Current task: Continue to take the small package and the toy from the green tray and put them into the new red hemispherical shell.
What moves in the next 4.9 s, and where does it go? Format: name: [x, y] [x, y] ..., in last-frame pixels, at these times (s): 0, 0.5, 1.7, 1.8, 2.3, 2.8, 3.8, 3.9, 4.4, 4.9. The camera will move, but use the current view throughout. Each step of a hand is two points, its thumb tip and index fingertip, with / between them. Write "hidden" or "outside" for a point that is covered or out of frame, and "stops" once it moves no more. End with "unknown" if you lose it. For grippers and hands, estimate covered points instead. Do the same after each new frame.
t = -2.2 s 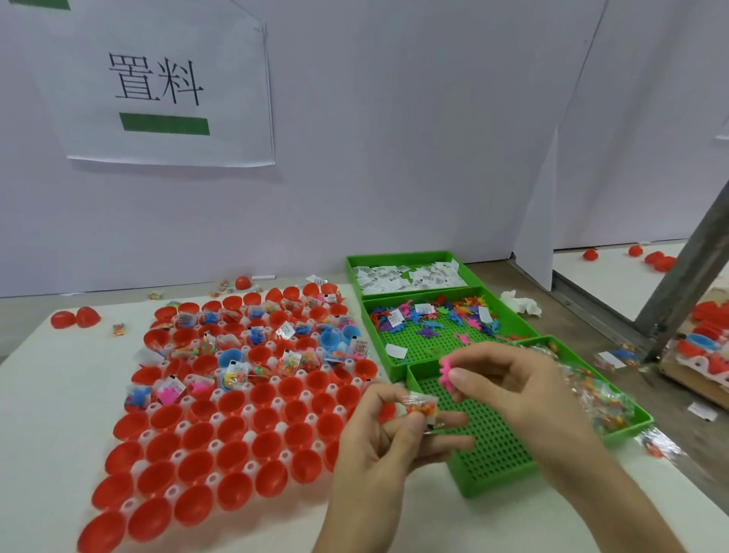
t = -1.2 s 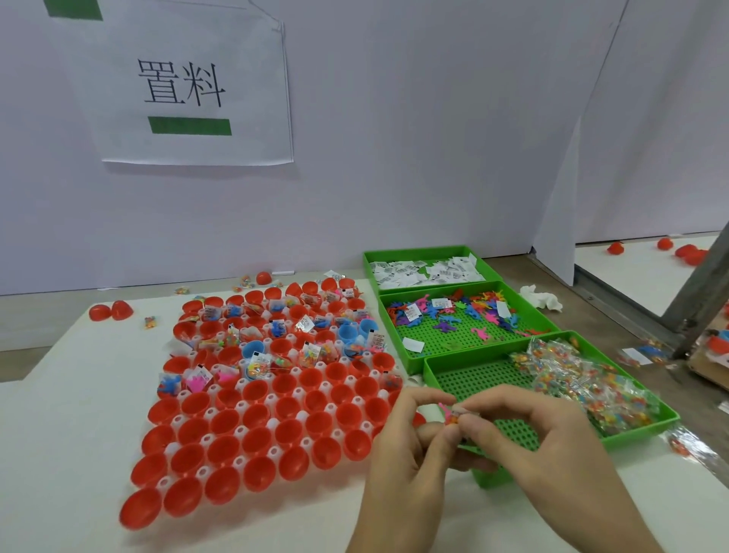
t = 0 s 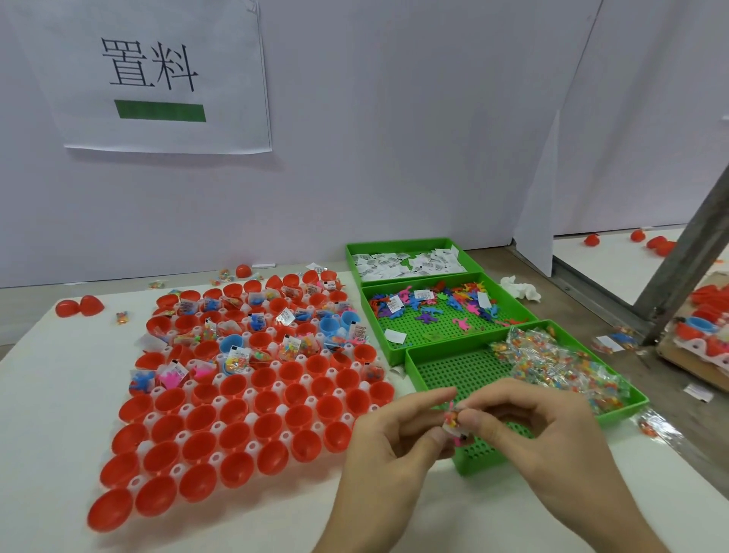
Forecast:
clear packet of colorful beads: [453, 425] [453, 427] hidden hidden hidden [347, 375] stops
left hand: [444, 430]/[458, 393] [449, 426]/[463, 411] unknown
right hand: [461, 419]/[458, 409] [468, 431]/[457, 388] unknown

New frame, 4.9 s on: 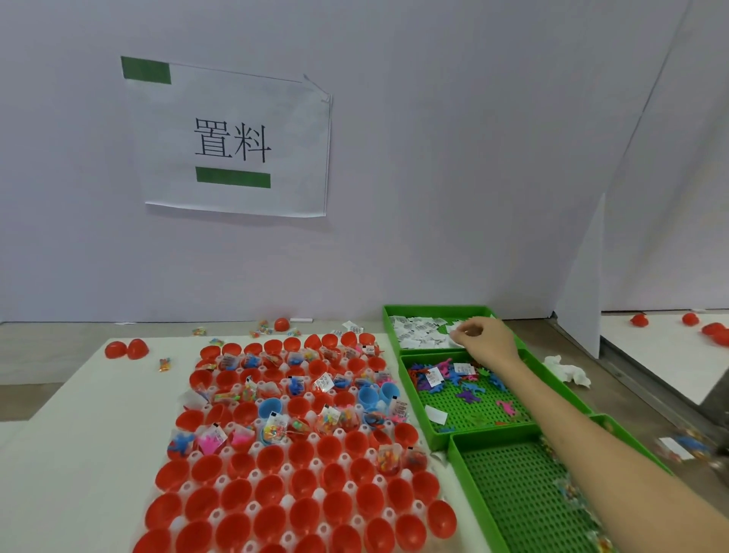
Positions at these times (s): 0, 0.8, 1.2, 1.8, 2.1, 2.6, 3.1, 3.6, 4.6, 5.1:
small white printed sachet: hidden hidden hidden hidden [494, 535] [500, 539] [471, 494] [460, 486] [470, 496] [447, 476]
small pink plastic toy: [507, 407] [507, 407] hidden hidden hidden [504, 407] [463, 426] [463, 469] [472, 477] [446, 459]
clear packet of colorful beads: hidden hidden hidden hidden hidden hidden hidden hidden [546, 449] [497, 434]

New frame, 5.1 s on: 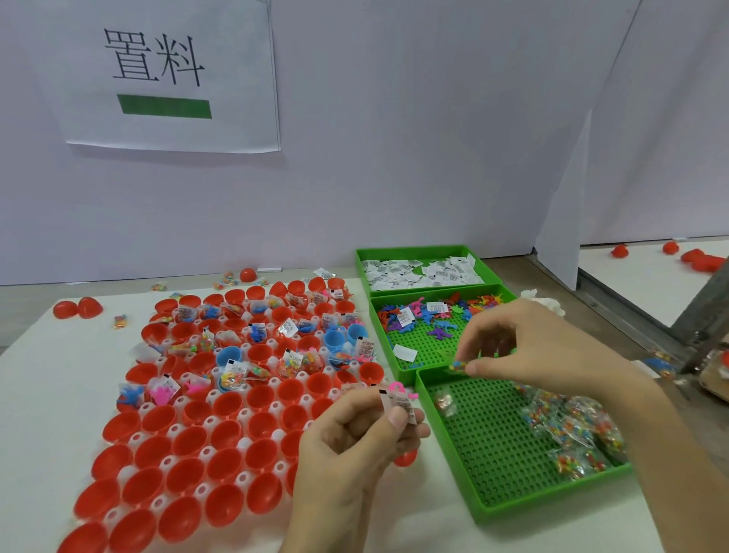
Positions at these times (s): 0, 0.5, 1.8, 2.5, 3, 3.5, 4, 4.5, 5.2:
small pink plastic toy: [401, 391] [391, 387] hidden hidden hidden [325, 392] stops
clear packet of colorful beads: [459, 365] [393, 410] hidden hidden hidden [325, 407] stops
left hand: [408, 422]/[415, 408] [429, 419]/[404, 398] unknown
right hand: [462, 369]/[460, 367] [399, 411]/[394, 382] unknown

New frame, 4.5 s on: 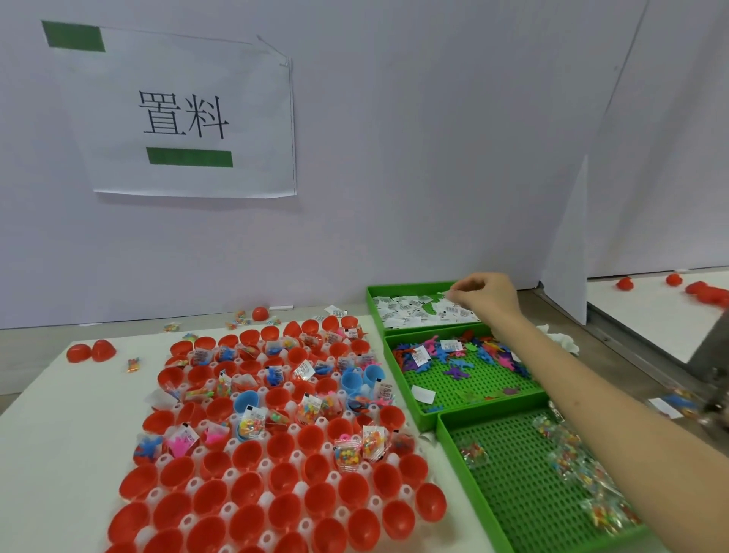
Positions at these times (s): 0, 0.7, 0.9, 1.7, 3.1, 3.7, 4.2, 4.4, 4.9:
small white printed sachet: hidden hidden hidden hidden [420, 459] [447, 469] [449, 475] [450, 478] [451, 483]
clear packet of colorful beads: hidden hidden hidden hidden [427, 467] [467, 494] hidden hidden hidden

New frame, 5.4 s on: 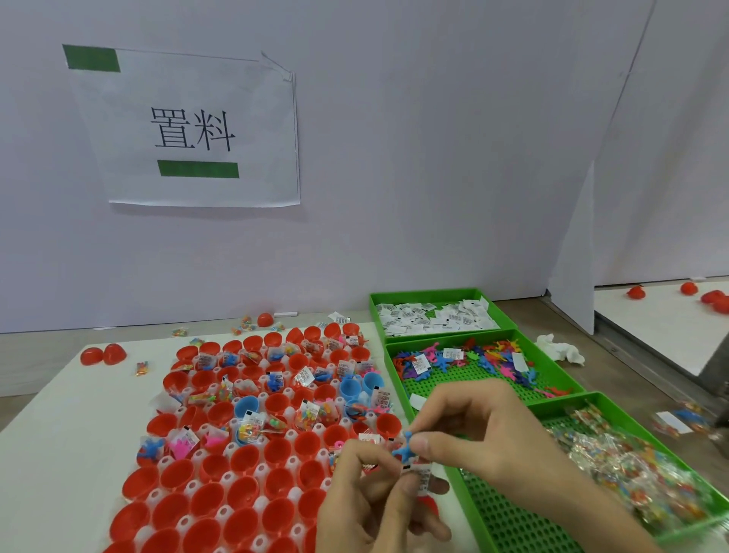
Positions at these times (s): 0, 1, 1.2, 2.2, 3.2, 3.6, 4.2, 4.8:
left hand: [424, 486]/[397, 487] [431, 490]/[415, 489] [441, 499]/[425, 485] unknown
right hand: [411, 444]/[411, 439] [406, 470]/[404, 449] [418, 461]/[409, 448] unknown

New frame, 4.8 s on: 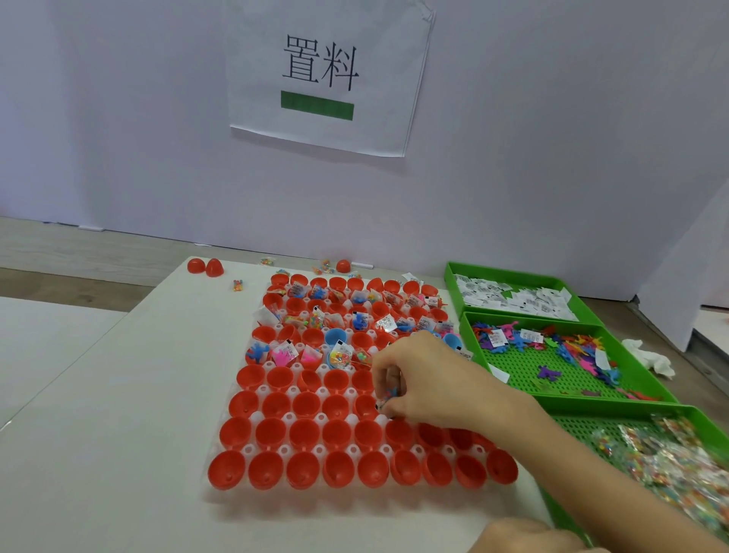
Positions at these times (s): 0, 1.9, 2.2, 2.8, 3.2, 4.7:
small clear packet of reddish beads: hidden [541, 439] [541, 439] [536, 433] [533, 429] [459, 484]
small white printed sachet: hidden hidden [558, 371] [574, 484] [560, 455] [466, 480]

